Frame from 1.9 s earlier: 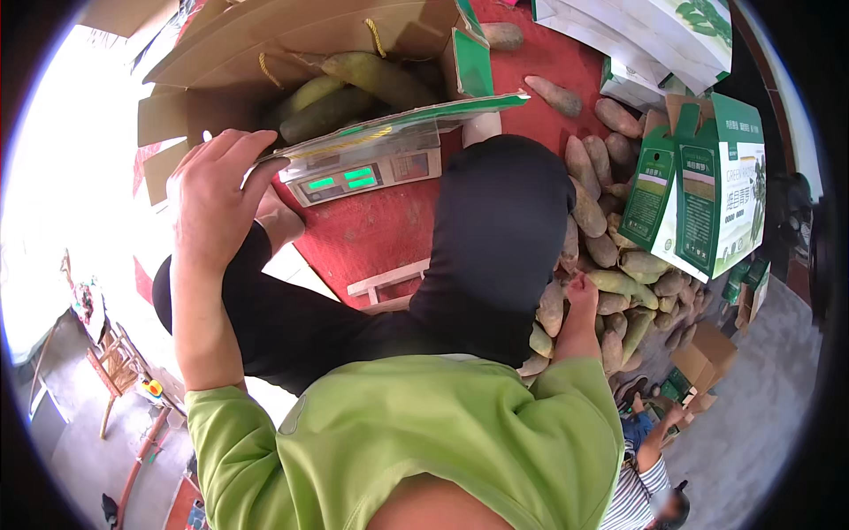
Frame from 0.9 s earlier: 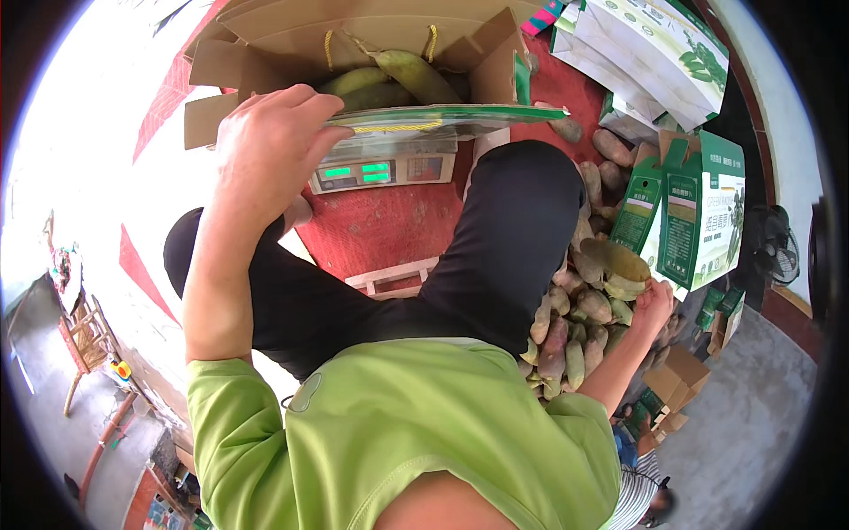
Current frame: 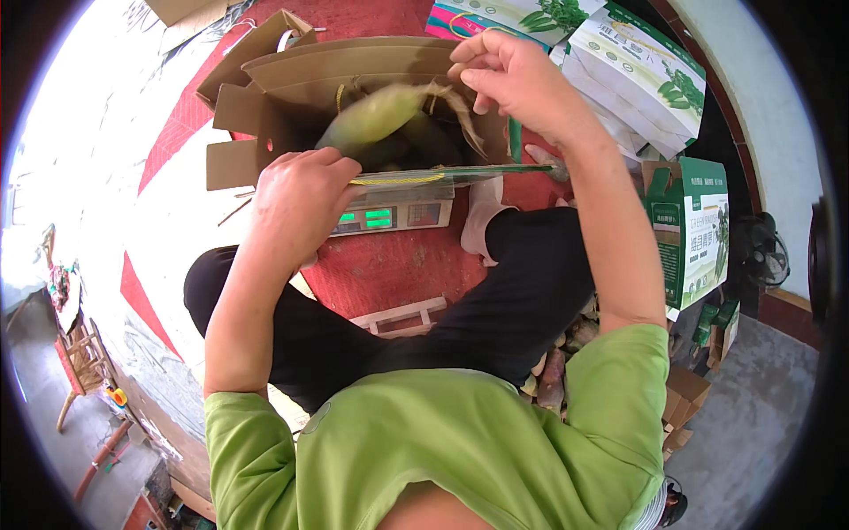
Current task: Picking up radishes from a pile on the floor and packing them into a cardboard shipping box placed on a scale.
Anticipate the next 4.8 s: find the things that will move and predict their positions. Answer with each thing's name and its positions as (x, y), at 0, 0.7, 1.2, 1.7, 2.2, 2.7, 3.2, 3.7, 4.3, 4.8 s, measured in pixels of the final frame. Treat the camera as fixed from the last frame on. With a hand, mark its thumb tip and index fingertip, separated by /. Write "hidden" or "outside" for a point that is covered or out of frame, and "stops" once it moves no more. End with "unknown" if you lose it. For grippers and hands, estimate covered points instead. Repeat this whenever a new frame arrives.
green and white cardboard radish box: (371, 122) (371, 122) (371, 122) (375, 122) (367, 122) (223, 162) (181, 367) (257, 430) (272, 412) hidden
green and white cardboard radish box: (687, 228) (687, 228) (687, 228) (687, 228) (687, 228) (687, 228) (687, 228) (687, 228) (687, 228) (713, 237)
green radish with long root: (371, 117) (355, 123) (355, 123) (355, 123) (334, 118) (171, 187) (161, 356) hidden hidden hidden
left hand: (349, 192)/(350, 172) (353, 176)/(350, 158) (357, 179)/(356, 161) (343, 172)/(354, 165) (327, 175)/(338, 167) (187, 247)/(184, 244) (191, 420)/(191, 420) (261, 460)/(258, 457) (197, 377)/(187, 362) (378, 171)/(382, 161)
right hand: (466, 66)/(457, 57) (573, 76)/(570, 74) (546, 48)/(554, 38) (450, 48)/(441, 38) (417, 48)/(413, 36) (203, 66)/(198, 69) (159, 330)/(159, 327) (230, 419)/(225, 408) (300, 95)/(304, 81) (666, 176)/(686, 174)

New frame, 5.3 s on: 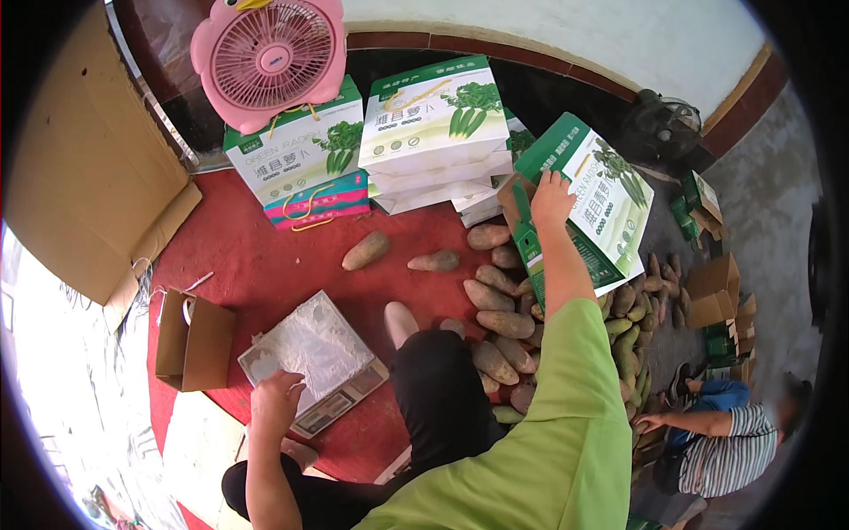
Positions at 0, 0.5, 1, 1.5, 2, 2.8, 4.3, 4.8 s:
green and white cardboard radish box: (584, 199) (614, 218) (603, 243) (275, 305) (278, 355) stops
large dusky green radish: hidden hidden hidden hidden hidden hidden (531, 400) (416, 247)
left hand: (302, 387)/(301, 381) (302, 385)/(301, 379) (293, 380)/(291, 369) (251, 392)/(212, 361) (265, 411)/(266, 409) (252, 412)/(249, 403) (268, 417)/(268, 415) (269, 414)/(267, 412)
right hand: (541, 191)/(550, 173) (645, 213)/(645, 201) (725, 167)/(721, 151) (358, 174)/(346, 157) (320, 257)/(315, 244) (527, 374)/(526, 370) (507, 416)/(512, 394) (431, 272)/(442, 204)

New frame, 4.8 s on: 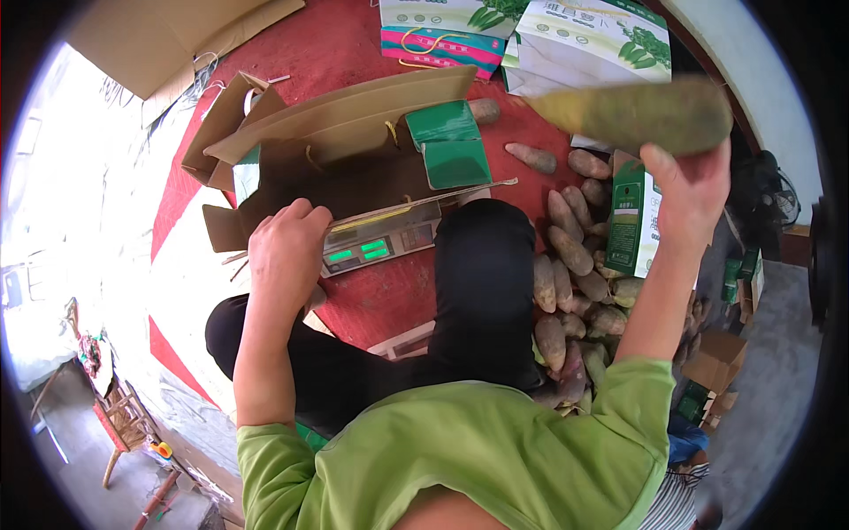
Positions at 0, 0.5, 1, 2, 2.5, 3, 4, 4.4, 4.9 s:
large dusky green radish: (630, 115) (319, 186) hidden hidden hidden hidden hidden hidden hidden
brownish green radish: (526, 289) (526, 289) (526, 289) (526, 289) (518, 281) (552, 250) hidden hidden hidden
left hand: (324, 226)/(321, 224) (319, 232)/(323, 228) (318, 227)/(320, 222) (306, 222)/(307, 214) (301, 228)/(300, 222) (306, 232)/(309, 224) (314, 233)/(319, 228) (304, 227)/(308, 220) (293, 220)/(292, 213)
right hand: (638, 146)/(669, 98) (348, 205)/(323, 168) (479, 155)/(459, 118) (515, 297)/(521, 299) (500, 288)/(507, 291) (545, 267)/(543, 266) (354, 177)/(349, 163) (525, 177)/(529, 163) (539, 329)/(541, 325)

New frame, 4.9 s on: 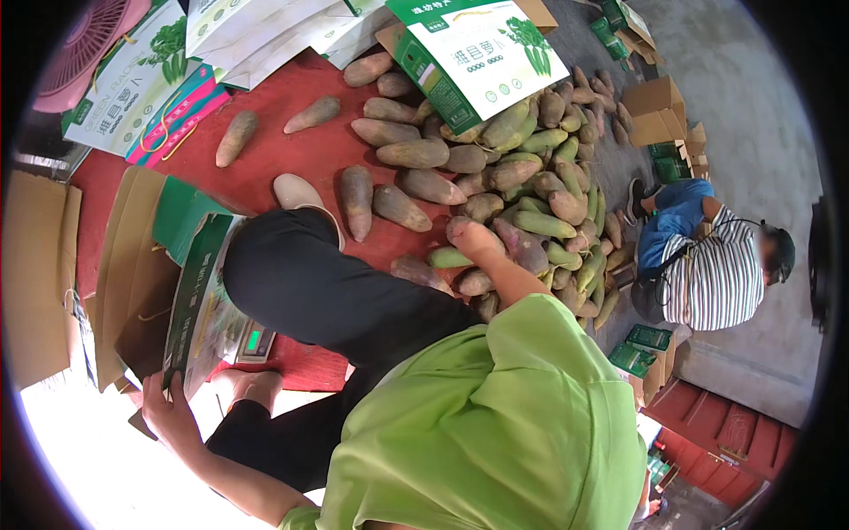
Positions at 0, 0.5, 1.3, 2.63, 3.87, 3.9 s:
slender green radish: (544, 224) (554, 228) (402, 160) hidden hidden hidden
left hand: (172, 378)/(167, 375) (171, 375)/(165, 373) (186, 377)/(184, 374) (175, 377)/(173, 372) stops
right hand: (456, 238)/(456, 232) (531, 230)/(525, 214) (444, 157)/(446, 121) (403, 187)/(405, 178) (510, 253)/(526, 228) (509, 251)/(527, 228)

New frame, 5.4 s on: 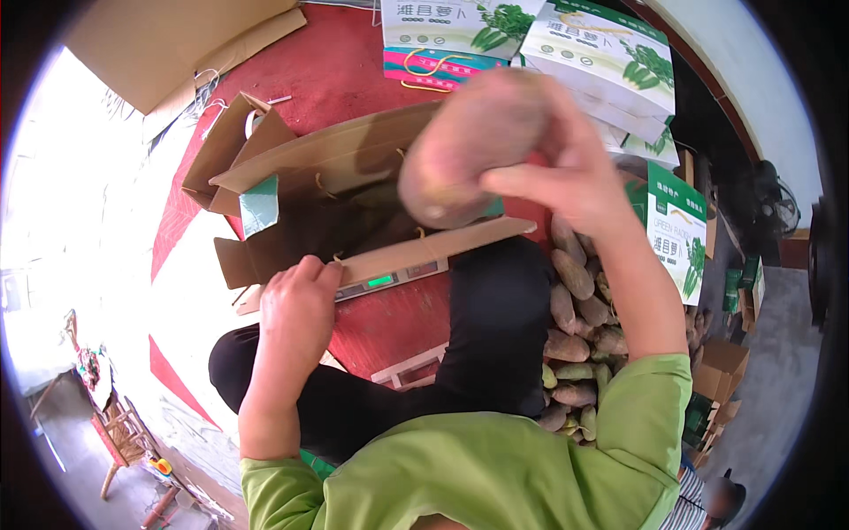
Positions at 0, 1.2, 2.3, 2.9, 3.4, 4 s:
thick purplish radish: (475, 146) hidden hidden (351, 212) hidden hidden
muddy brown radish: hidden hidden (524, 297) (532, 295) (566, 256) (366, 182)
left hand: (329, 292)/(336, 270) (326, 283)/(337, 264) (324, 274)/(319, 255) (332, 287)/(329, 265) (335, 276)/(332, 260) (337, 274)/(334, 261)
right hand: (492, 184)/(497, 83) (344, 196)/(326, 149) (516, 322)/(539, 308) (513, 318)/(522, 317) (564, 286)/(557, 276) (441, 184)/(421, 138)

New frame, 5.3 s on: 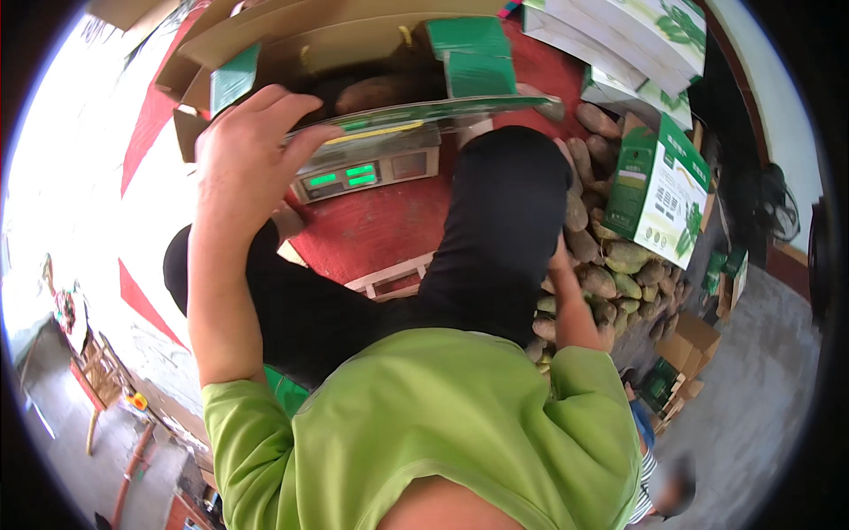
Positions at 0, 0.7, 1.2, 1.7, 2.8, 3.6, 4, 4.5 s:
short pinkish green radish: (596, 281) (596, 281) (596, 281) (593, 295) (602, 228) (375, 77) (412, 96) (412, 96)
left hand: (326, 129)/(309, 109) (258, 111)/(262, 93) (248, 100)/(249, 91) (278, 81)/(289, 76) (321, 165)/(302, 139) (294, 176)/(281, 149) (293, 151)/(280, 135) (276, 129)/(267, 116)
right hand: (532, 239)/(530, 233) (489, 287)/(486, 283) (585, 277)/(593, 272) (602, 294)/(618, 299) (612, 243)/(621, 221) (403, 80)/(381, 62) (351, 72)/(353, 57) outside/(552, 27)

